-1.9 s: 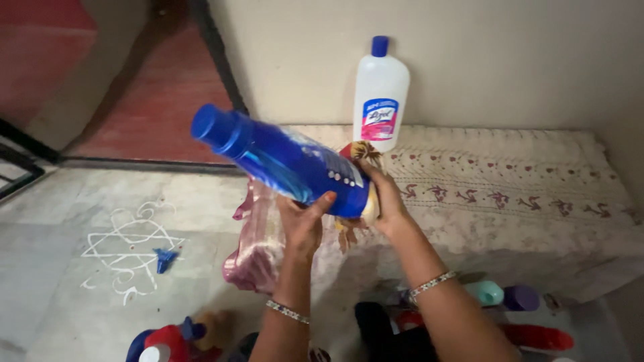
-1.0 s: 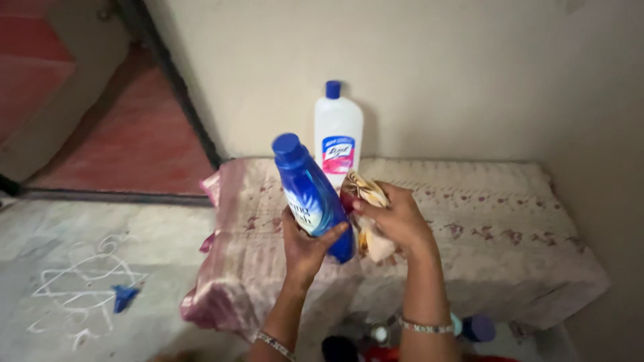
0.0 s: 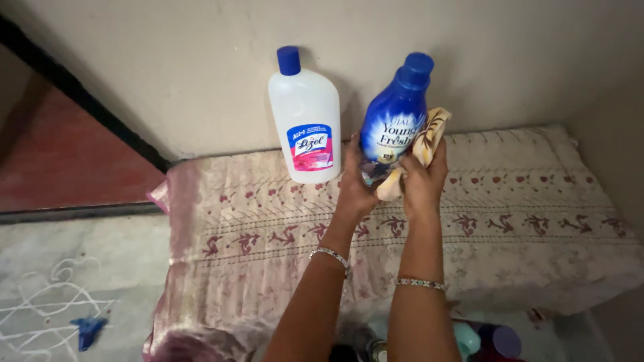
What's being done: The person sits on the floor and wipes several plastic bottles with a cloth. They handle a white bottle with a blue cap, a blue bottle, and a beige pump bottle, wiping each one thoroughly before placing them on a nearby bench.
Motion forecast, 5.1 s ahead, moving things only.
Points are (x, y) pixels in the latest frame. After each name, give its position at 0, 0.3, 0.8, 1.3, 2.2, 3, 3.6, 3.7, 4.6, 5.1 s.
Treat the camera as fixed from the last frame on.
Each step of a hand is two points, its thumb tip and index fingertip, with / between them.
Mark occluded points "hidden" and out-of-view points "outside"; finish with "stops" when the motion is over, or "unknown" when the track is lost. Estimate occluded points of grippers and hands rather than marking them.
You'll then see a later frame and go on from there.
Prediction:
blue fabric conditioner bottle: (393, 126) (388, 120) (368, 128) (334, 163) stops
yellow and red patterned cloth: (421, 151) (421, 149) (427, 143) (449, 137) (117, 350) outside (128, 319) (128, 315) (160, 253) (132, 267)
beige pump bottle: outside outside outside outside hidden hidden outside outside outside (124, 348)
left hand: (399, 188)/(357, 134) (402, 184)/(355, 135) (389, 199)/(344, 146) (362, 223)/(353, 184) (114, 354)/(115, 339) (189, 358)/(179, 347) outside/(64, 358) outside (103, 306)/(101, 260) (92, 293)/(111, 263)
right hand: (405, 157)/(427, 124) (400, 160)/(429, 126) (416, 148)/(433, 124) (435, 147)/(464, 129) outside/(105, 341) outside/(124, 358) (122, 333)/(123, 306) (122, 325)/(120, 294) (139, 269)/(154, 231) (122, 289)/(135, 242)

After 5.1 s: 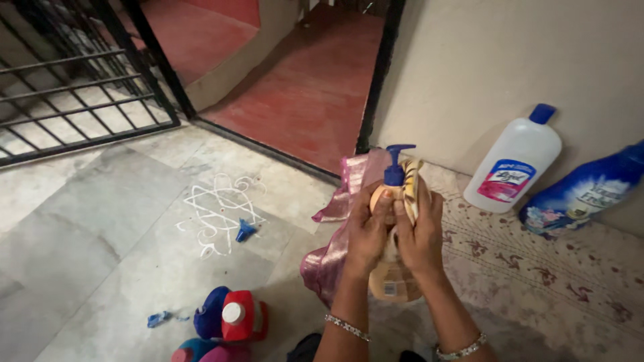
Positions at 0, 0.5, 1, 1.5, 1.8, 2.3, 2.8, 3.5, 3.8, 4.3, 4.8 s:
yellow and red patterned cloth: (411, 191) (396, 214) (402, 200) (378, 204) (375, 223) (382, 229) (396, 212) (396, 189) (384, 195) (409, 196) (383, 205)
beige pump bottle: (393, 239) (381, 226) (391, 244) (360, 213) (349, 210) (340, 209) (376, 215) (388, 238) (384, 239) (401, 248) (387, 243)
left hand: (385, 194)/(390, 183) (356, 179)/(373, 199) (366, 190)/(381, 197) (330, 178)/(354, 192) (307, 175)/(338, 183) (281, 176)/(313, 177) (333, 186)/(363, 186) (355, 190)/(374, 189) (351, 186)/(370, 181) (381, 195)/(397, 199) (353, 189)/(372, 191)
right hand: (399, 202)/(420, 176) (396, 246)/(401, 213) (403, 218)/(407, 188) (373, 222)/(391, 188) (369, 236)/(381, 210) (379, 245)/(391, 223) (388, 225)/(405, 197) (385, 211)/(398, 177) (387, 220)/(404, 185) (415, 211)/(421, 178) (391, 221)/(392, 197)

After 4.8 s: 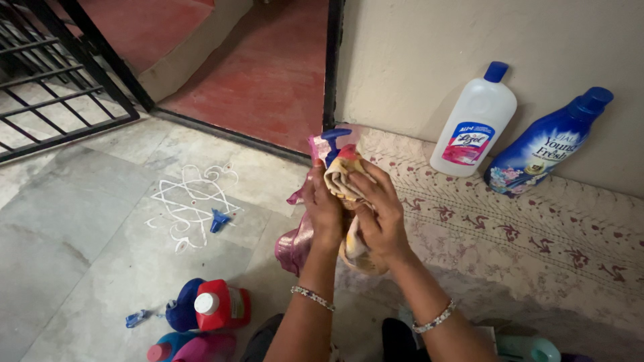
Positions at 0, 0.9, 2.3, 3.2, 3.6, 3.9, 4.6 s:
yellow and red patterned cloth: (345, 181) (345, 218) (388, 154) (412, 159) (382, 155) (365, 158) (374, 159)
beige pump bottle: (354, 219) (315, 190) (374, 224) (386, 229) (378, 232) (370, 228) (366, 222)
left hand: (317, 168)/(337, 168) (265, 162)/(292, 158) (358, 179)/(381, 175) (380, 189)/(390, 160) (364, 180)/(381, 163) (354, 179)/(376, 171) (349, 177)/(367, 170)
right hand: (354, 197)/(353, 172) (362, 240)/(346, 205) (388, 172)/(396, 135) (424, 159)/(420, 148) (396, 176)/(386, 147) (373, 191)/(359, 163) (380, 175)/(382, 145)

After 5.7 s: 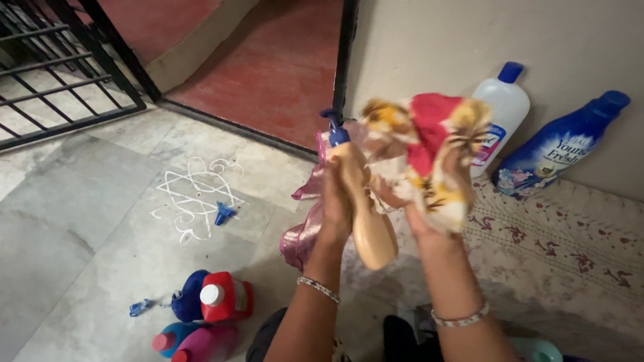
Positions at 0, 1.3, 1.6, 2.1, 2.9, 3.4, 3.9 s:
yellow and red patterned cloth: (428, 151) (352, 169) (409, 157) (368, 160) (372, 156) (367, 155) (386, 160)
beige pump bottle: (363, 204) (370, 216) (367, 208) (375, 217) (377, 218) (375, 215) (379, 207)
left hand: (331, 163)/(356, 157) (339, 168)/(360, 157) (337, 164)/(359, 160) (344, 169)/(367, 163) (350, 168)/(373, 154) (350, 170)/(371, 154) (354, 168)/(376, 158)
right hand: (458, 151)/(450, 136) (355, 202)/(353, 160) (416, 159)/(427, 136) (372, 187)/(379, 150) (362, 187)/(372, 151) (366, 182)/(370, 147) (384, 175)/(394, 143)

